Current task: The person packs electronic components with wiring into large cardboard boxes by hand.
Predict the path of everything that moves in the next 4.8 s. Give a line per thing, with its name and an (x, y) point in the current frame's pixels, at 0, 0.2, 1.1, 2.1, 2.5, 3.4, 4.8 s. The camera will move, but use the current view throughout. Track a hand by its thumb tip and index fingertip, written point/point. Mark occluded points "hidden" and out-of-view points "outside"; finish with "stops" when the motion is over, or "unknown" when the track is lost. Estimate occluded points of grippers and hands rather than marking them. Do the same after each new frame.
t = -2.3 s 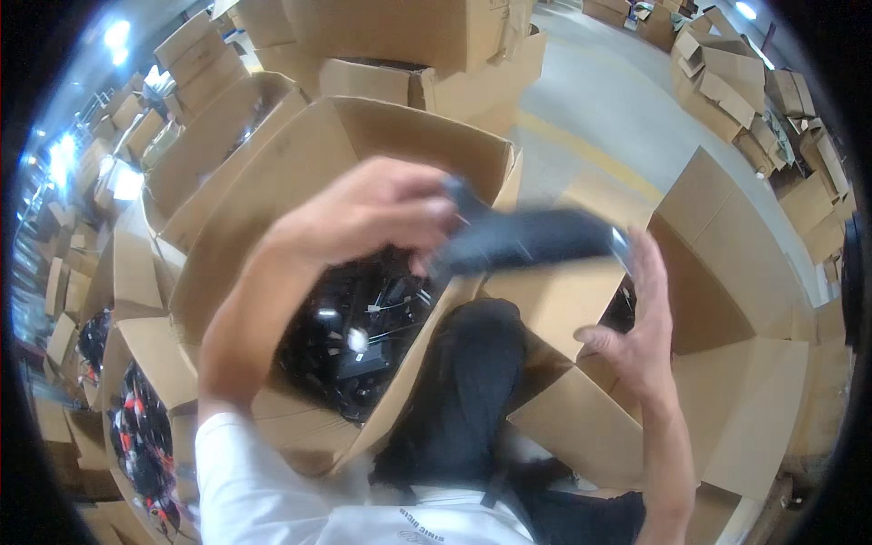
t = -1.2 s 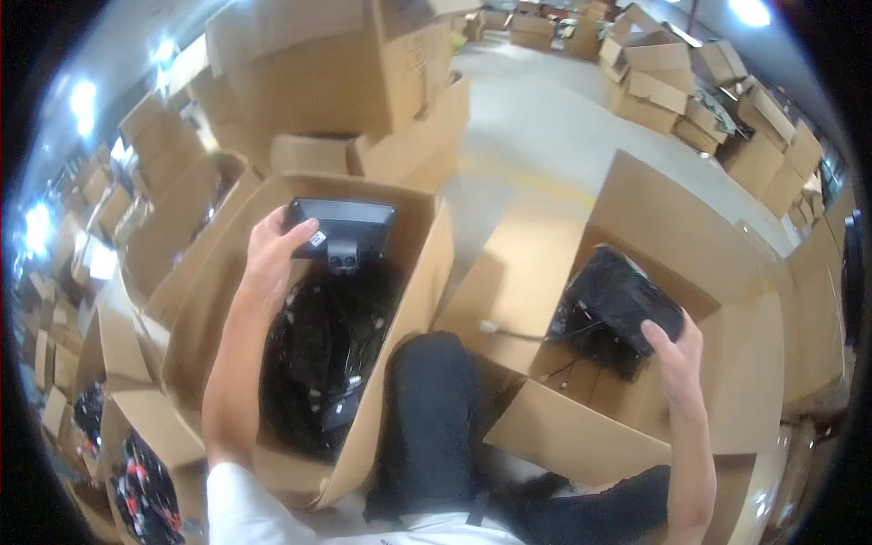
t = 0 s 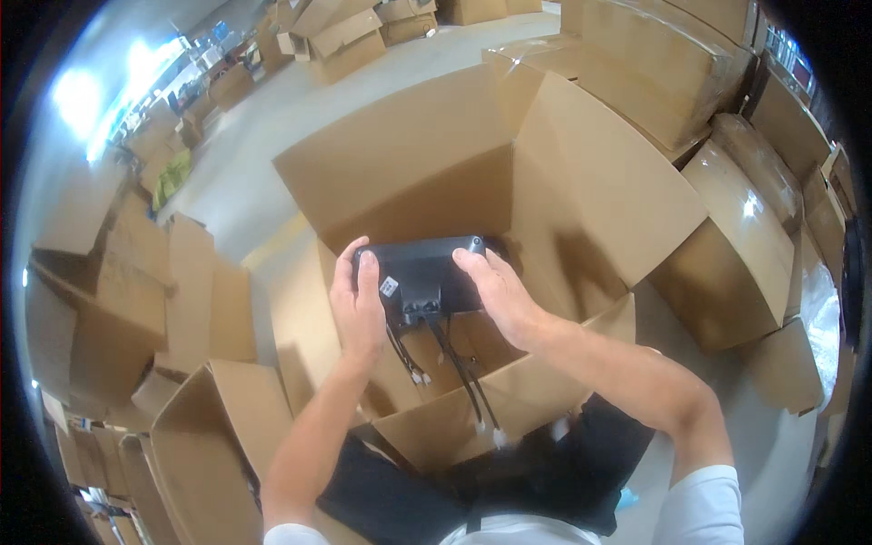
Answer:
black display unit with cables: (422, 277) (412, 279) (541, 229) (521, 252) stops
left hand: (368, 254)/(368, 238) (361, 254)/(360, 238) (471, 241)/(473, 237) (498, 272)/(498, 256) (496, 271)/(495, 253) (384, 290)/(381, 258) (288, 503)/(281, 497)
right hand: (463, 251)/(449, 259) (458, 251)/(443, 265) (537, 227)/(548, 232) (529, 255)/(529, 272) (529, 254)/(527, 273) (495, 291)/(517, 290) (508, 400)/(508, 379)

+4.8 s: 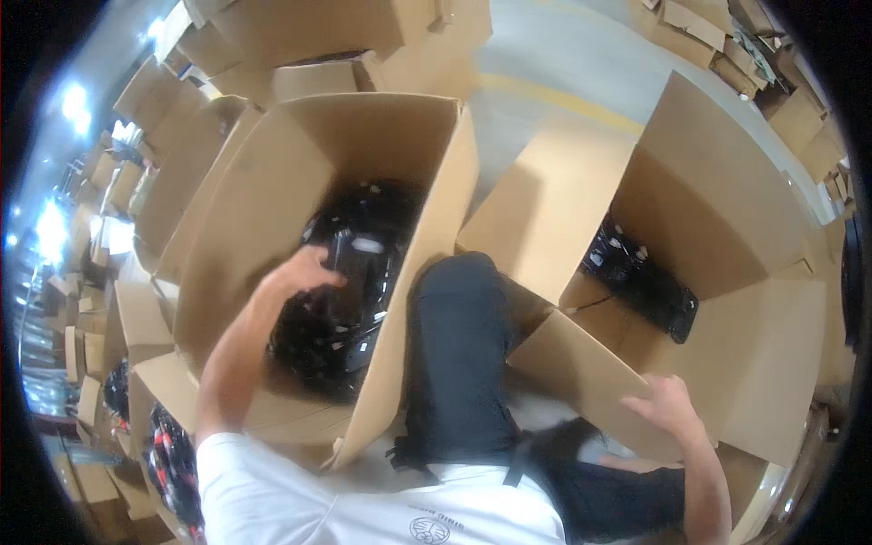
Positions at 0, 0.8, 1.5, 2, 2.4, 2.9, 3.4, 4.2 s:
black display unit with cables: (343, 262) (705, 278) (724, 311) (742, 243) hidden hidden hidden hidden
black display unit with cables: hidden hidden (291, 215) (700, 174) (723, 279) (717, 290) (712, 295) (655, 293)
left hand: (343, 285)/(337, 272) (353, 275)/(342, 273) (284, 222)/(283, 219) (665, 111)/(663, 109) (707, 248)/(700, 244) (722, 256)/(719, 233) (704, 236)/(690, 237) (659, 295)/(649, 292)
right hand: (630, 401)/(639, 386) (725, 311)/(712, 285) (742, 332)/(732, 317) (777, 263)/(745, 243) (759, 295)/(741, 287) (748, 304)/(734, 299) (746, 298)/(746, 295) (719, 301)/(720, 298)

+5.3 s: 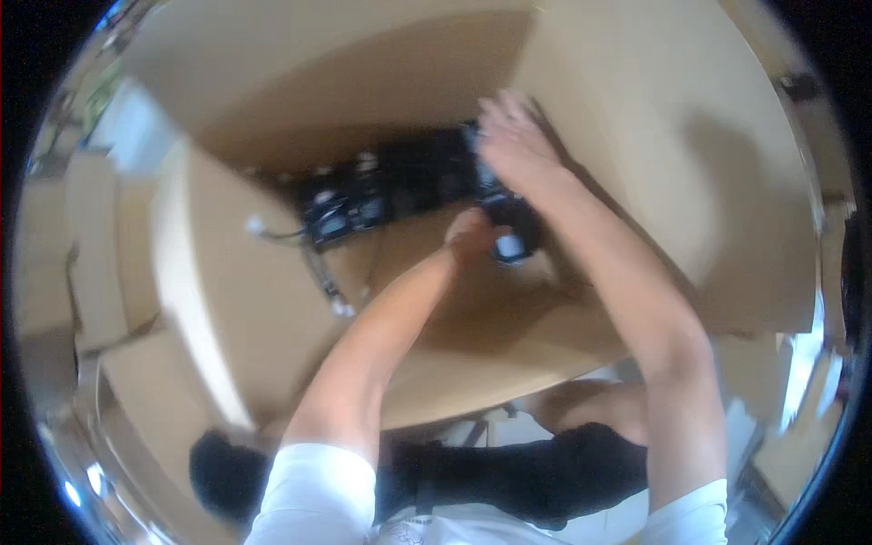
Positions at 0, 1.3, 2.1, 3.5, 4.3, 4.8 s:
black display unit with cables: hidden hidden (153, 499) outside (260, 293) (296, 281)
black display unit with cables: hidden hidden (186, 490) (406, 366) (258, 251) hidden
left hand: (512, 233)/(492, 220) (245, 441)/(245, 459) (138, 528)/(128, 508) (393, 303)/(472, 372) (241, 254)/(266, 227) (231, 284)/(281, 236)
right hand: (495, 150)/(494, 140) (385, 403)/(396, 376) (362, 408)/(365, 381) unknown

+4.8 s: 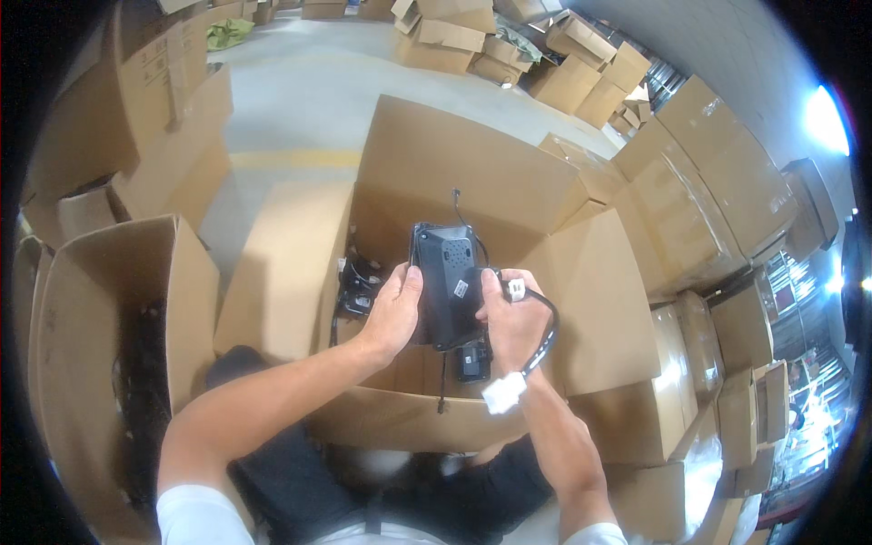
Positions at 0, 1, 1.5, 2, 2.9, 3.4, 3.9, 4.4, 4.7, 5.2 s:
black display unit with cables: (447, 283) (437, 277) (421, 261) (405, 230) (417, 364) (415, 359) hidden hidden hidden hidden
left hand: (413, 266)/(426, 267) (443, 292)/(420, 269) (423, 263)/(415, 249) (395, 225)/(413, 232) (429, 364)/(422, 360) (417, 362)/(409, 347) (338, 267)/(332, 248) (136, 445)/(123, 440) (161, 471)/(137, 454) (90, 404)/(92, 409)
right hand: (489, 273)/(494, 280) (479, 275)/(480, 289) (587, 249)/(600, 246) (478, 286)/(475, 284) (478, 316)/(476, 318) (485, 302)/(483, 303) (431, 362)/(433, 353) (398, 414)/(386, 392) stops

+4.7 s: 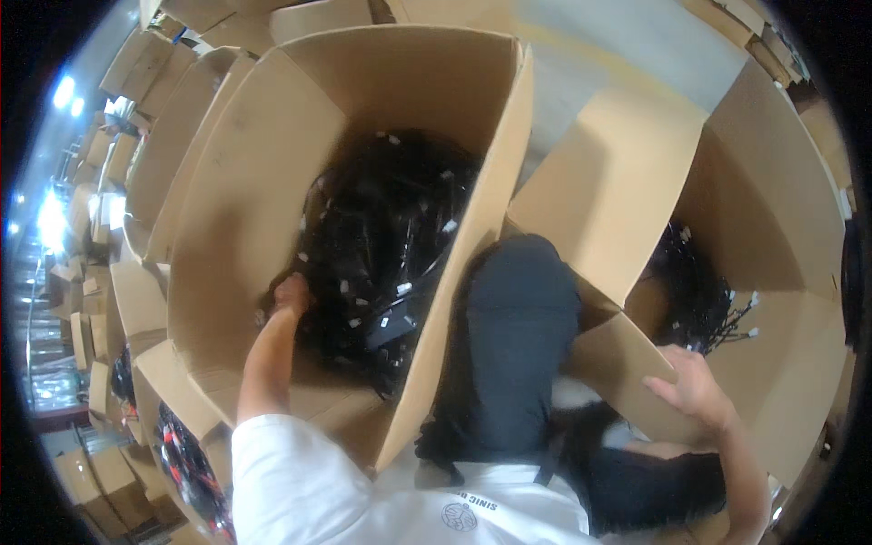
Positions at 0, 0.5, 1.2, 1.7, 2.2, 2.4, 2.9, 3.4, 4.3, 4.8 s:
black display unit with cables: hidden (308, 242) (799, 289) (779, 284) (764, 298) (781, 293) (790, 291) (777, 307) (758, 311) (768, 256)
black display unit with cables: hidden hidden (763, 332) (753, 342) (769, 196) (734, 213) (776, 273) hidden hidden hidden
left hand: (321, 298)/(300, 274) (271, 218)/(272, 224) (824, 284)/(824, 267) (757, 326)/(758, 285) (768, 189)/(756, 171) (735, 203)/(729, 182) (781, 242)/(787, 271) (778, 312)/(773, 287) (774, 209)/(754, 246) (787, 279)/(780, 263)
right hand: (651, 382)/(653, 355) (650, 377)/(653, 354) (782, 282)/(771, 273) (788, 310)/(760, 316) (769, 322)/(760, 308) (776, 323)/(777, 319) (770, 288)/(800, 283) (819, 309)/(793, 292) (780, 303)/(769, 288) (786, 290)/(774, 271)

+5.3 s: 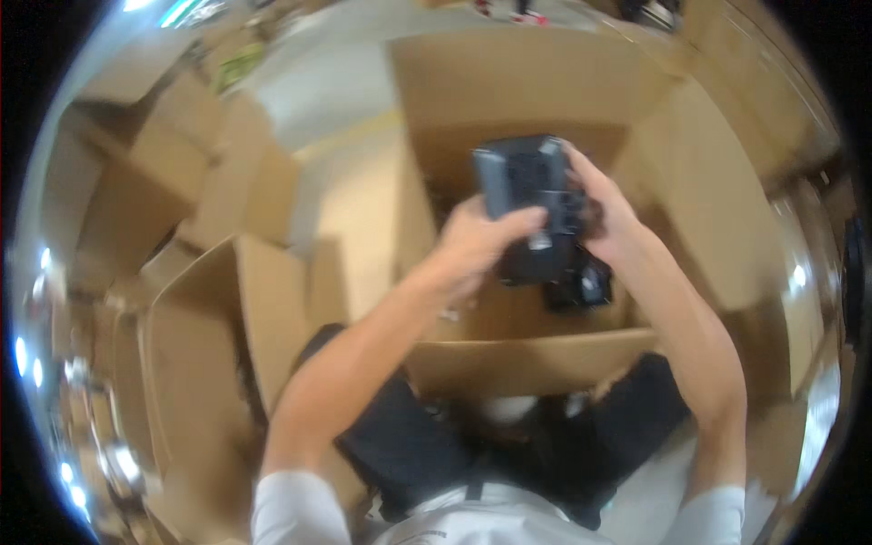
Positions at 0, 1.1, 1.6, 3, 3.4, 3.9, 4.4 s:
black display unit with cables: (526, 207) (515, 301) (518, 293) hidden hidden hidden hidden
black display unit with cables: hidden hidden hidden hidden (272, 382) (180, 393) (397, 358)
left hand: (545, 211)/(541, 203) (510, 290)/(508, 294) (517, 296)/(502, 297) (304, 398)/(272, 380) (261, 385)/(265, 392) (133, 349)/(144, 353) (430, 127)/(437, 80)
right hand: (571, 146)/(546, 159) (542, 240)/(547, 245) (556, 231)/(564, 249) (471, 364)/(466, 342) (469, 364)/(468, 340) (438, 346)/(428, 310) (403, 220)/(413, 240)

